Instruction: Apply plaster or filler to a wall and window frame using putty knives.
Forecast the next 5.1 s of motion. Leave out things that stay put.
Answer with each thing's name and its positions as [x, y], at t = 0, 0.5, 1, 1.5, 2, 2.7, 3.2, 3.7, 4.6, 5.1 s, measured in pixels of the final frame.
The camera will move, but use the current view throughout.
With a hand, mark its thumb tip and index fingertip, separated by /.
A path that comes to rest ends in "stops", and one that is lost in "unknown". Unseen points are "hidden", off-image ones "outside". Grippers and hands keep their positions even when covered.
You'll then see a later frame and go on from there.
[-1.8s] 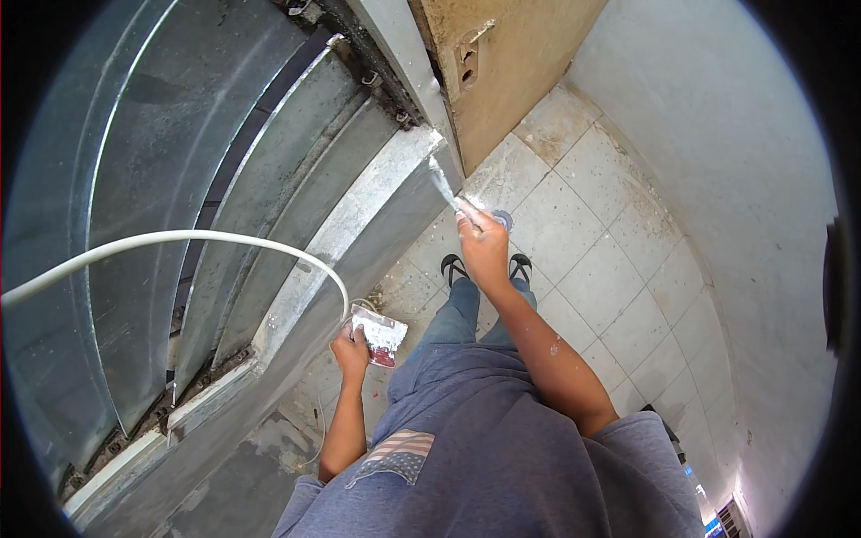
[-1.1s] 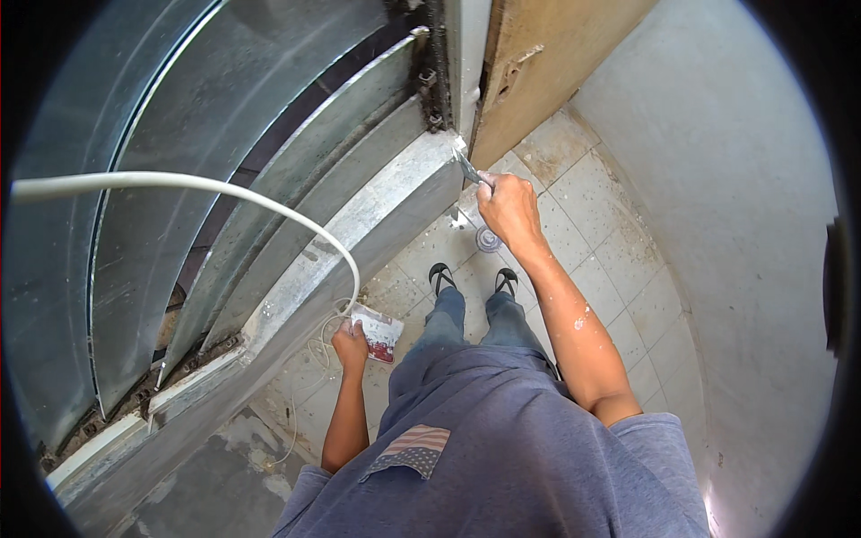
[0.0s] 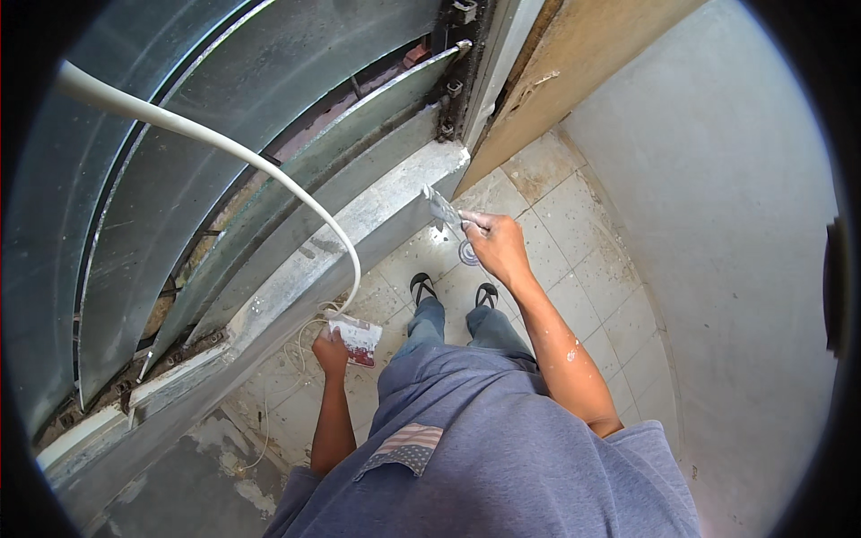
narrow putty knife with handle: [453, 218] [476, 207] [463, 196] [460, 199] [462, 197] [467, 201] [455, 198] [455, 197] [467, 193] [457, 196]
wide red plaster-covered scraper: [354, 340] [358, 371] [345, 399] [345, 380] [345, 388] [352, 415] [357, 434] stops
left hand: [336, 330]/[335, 331] [338, 367]/[339, 371] [322, 396]/[324, 401] [324, 374]/[326, 379] [325, 383]/[328, 391] [332, 420]/[329, 420] [336, 438]/[335, 439] [332, 428]/[332, 429] [338, 435]/[339, 438] [338, 431]/[340, 434]
right hand: [471, 226]/[466, 216] [485, 221]/[478, 209] [468, 204]/[464, 194] [466, 209]/[464, 197] [468, 210]/[468, 197] [472, 210]/[469, 198] [462, 206]/[456, 196] [459, 211]/[456, 197] [472, 200]/[469, 189] [464, 210]/[460, 197]

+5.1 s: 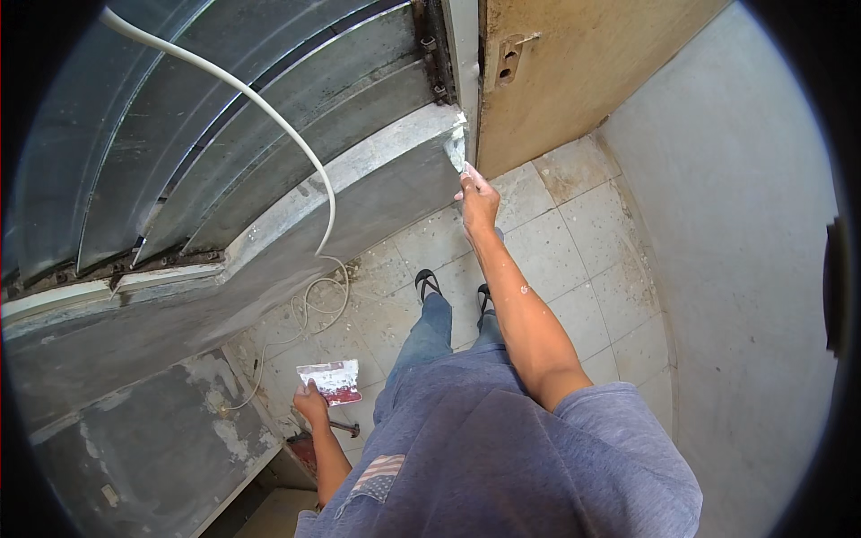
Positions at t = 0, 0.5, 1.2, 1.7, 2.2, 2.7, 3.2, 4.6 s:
narrow putty knife with handle: [460, 163] [409, 211] [486, 283] [521, 332] [514, 353] [562, 339] [628, 318] [597, 320]
wide red plaster-covered scraper: [330, 382] [337, 385] [332, 388] [324, 406] [375, 427] [398, 434] [405, 394] [421, 397]
left hand: [310, 380]/[312, 384] [317, 387]/[316, 387] [324, 408]/[326, 400] [321, 428]/[323, 417] [367, 444]/[371, 435] [389, 446]/[394, 439] [391, 413]/[395, 407] [411, 419]/[412, 408]
right hand: [463, 175]/[464, 165] [427, 221]/[421, 209] [505, 298]/[492, 284] [533, 351]/[523, 331] [525, 369]/[517, 347] [577, 356]/[566, 340] [634, 332]/[625, 316] [607, 332]/[595, 317]

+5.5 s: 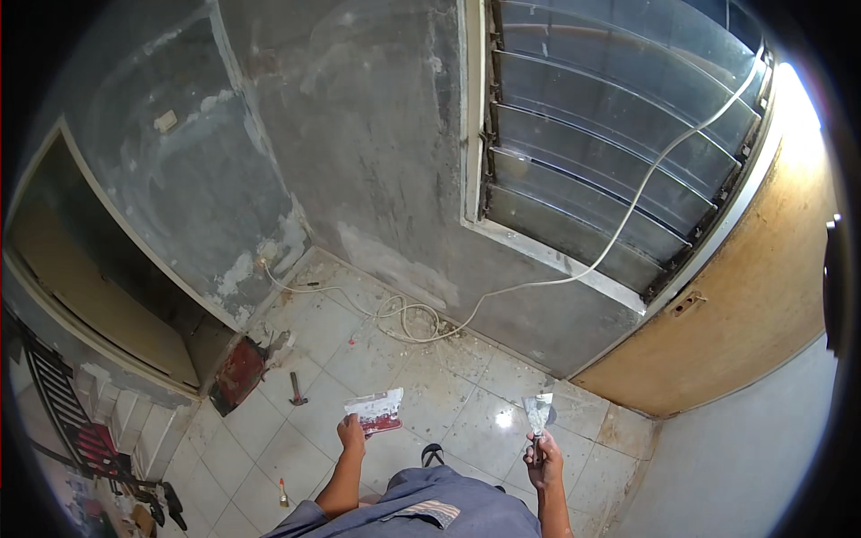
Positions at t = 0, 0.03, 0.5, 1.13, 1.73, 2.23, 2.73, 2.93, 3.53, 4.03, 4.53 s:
narrow putty knife with handle: [538, 426] [536, 424] [493, 389] [471, 278] [445, 203] [432, 165] [435, 155] [432, 149] [425, 139] [443, 150] [431, 164]
wide red plaster-covered scraper: [375, 412] [373, 413] [344, 401] [336, 342] [299, 312] [292, 288] [292, 295] [290, 296] [288, 294] [293, 287] [286, 292]
left hand: [354, 413]/[359, 415] [351, 413]/[356, 416] [328, 402]/[333, 403] [317, 342]/[320, 343] [284, 310]/[286, 314] [283, 278]/[284, 284] [285, 282]/[284, 289] [284, 285]/[281, 292] [280, 281]/[278, 288] [287, 275]/[285, 283] [281, 283]/[280, 288]
right hand: [543, 441]/[538, 429] [540, 438]/[535, 427] [501, 402]/[494, 391] [473, 288]/[471, 276] [442, 206]/[448, 202] [418, 167]/[443, 174] [421, 155]/[438, 158] [424, 151]/[429, 150] [414, 145]/[414, 144] [427, 154]/[446, 155] [425, 169]/[429, 166]

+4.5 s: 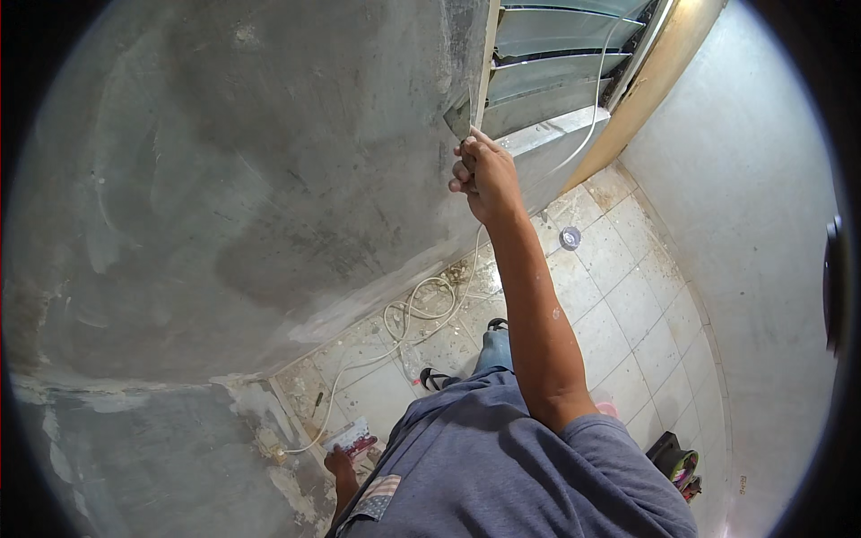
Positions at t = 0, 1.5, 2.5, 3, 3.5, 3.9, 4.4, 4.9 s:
narrow putty knife with handle: [463, 132] [468, 103] [468, 176] [532, 191] [536, 224] [521, 245] [520, 257] [543, 266]
wide red plaster-covered scraper: [350, 440] [344, 415] [372, 426] hidden hidden hidden hidden [319, 403]
left hand: [337, 442]/[340, 446] [327, 418]/[332, 424] [352, 431]/[350, 436] [389, 423]/[391, 427] [396, 463]/[400, 454] [391, 440]/[381, 436] [346, 432]/[349, 426] [314, 430]/[321, 415]
right hand: [466, 143]/[456, 136] [464, 121]/[464, 107] [484, 193]/[454, 173] [550, 198]/[523, 183] [552, 233]/[526, 220] [539, 259]/[515, 251] [534, 274]/[516, 261] [558, 278]/[536, 262]

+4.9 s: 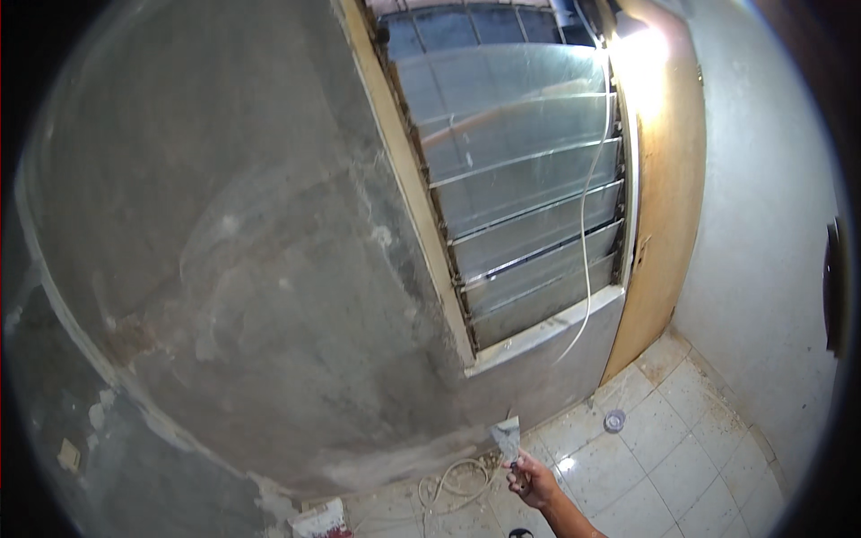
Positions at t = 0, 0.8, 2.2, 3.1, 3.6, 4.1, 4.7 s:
narrow putty knife with handle: [511, 452] [507, 459] [497, 460] [525, 456] [530, 448] [525, 453] [522, 446]
wide red plaster-covered scraper: [320, 521] outside outside outside outside outside outside
left hand: [307, 535]/[319, 529] outside outside outside outside outside outside
right hand: [520, 462]/[509, 449] [516, 467]/[506, 455] [505, 466]/[495, 457] [534, 461]/[522, 455] [539, 454]/[528, 447] [532, 457]/[524, 452] [532, 449]/[526, 454]

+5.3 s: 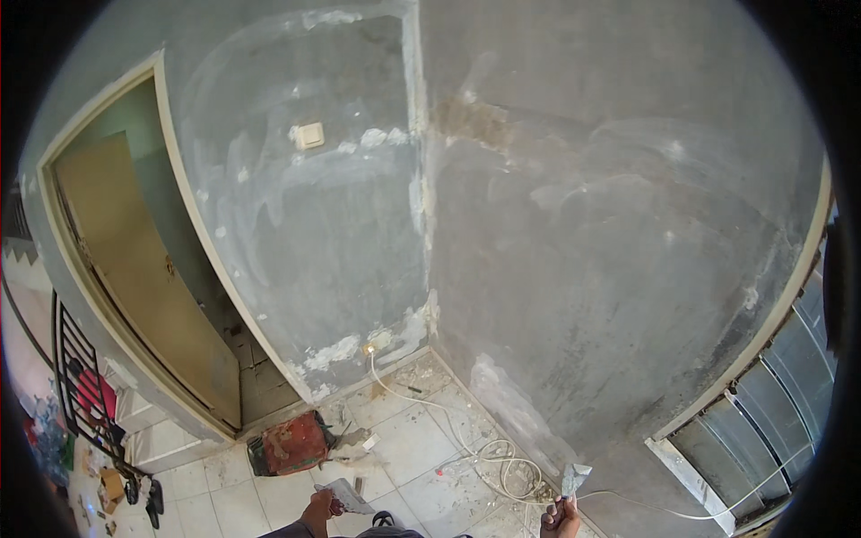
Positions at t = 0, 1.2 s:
narrow putty knife with handle: [568, 494] [434, 435]
wide red plaster-covered scraper: [344, 496] [309, 533]
left hand: [335, 488]/[341, 492] [291, 532]/[299, 532]
right hand: [569, 499]/[568, 493] [442, 441]/[440, 441]

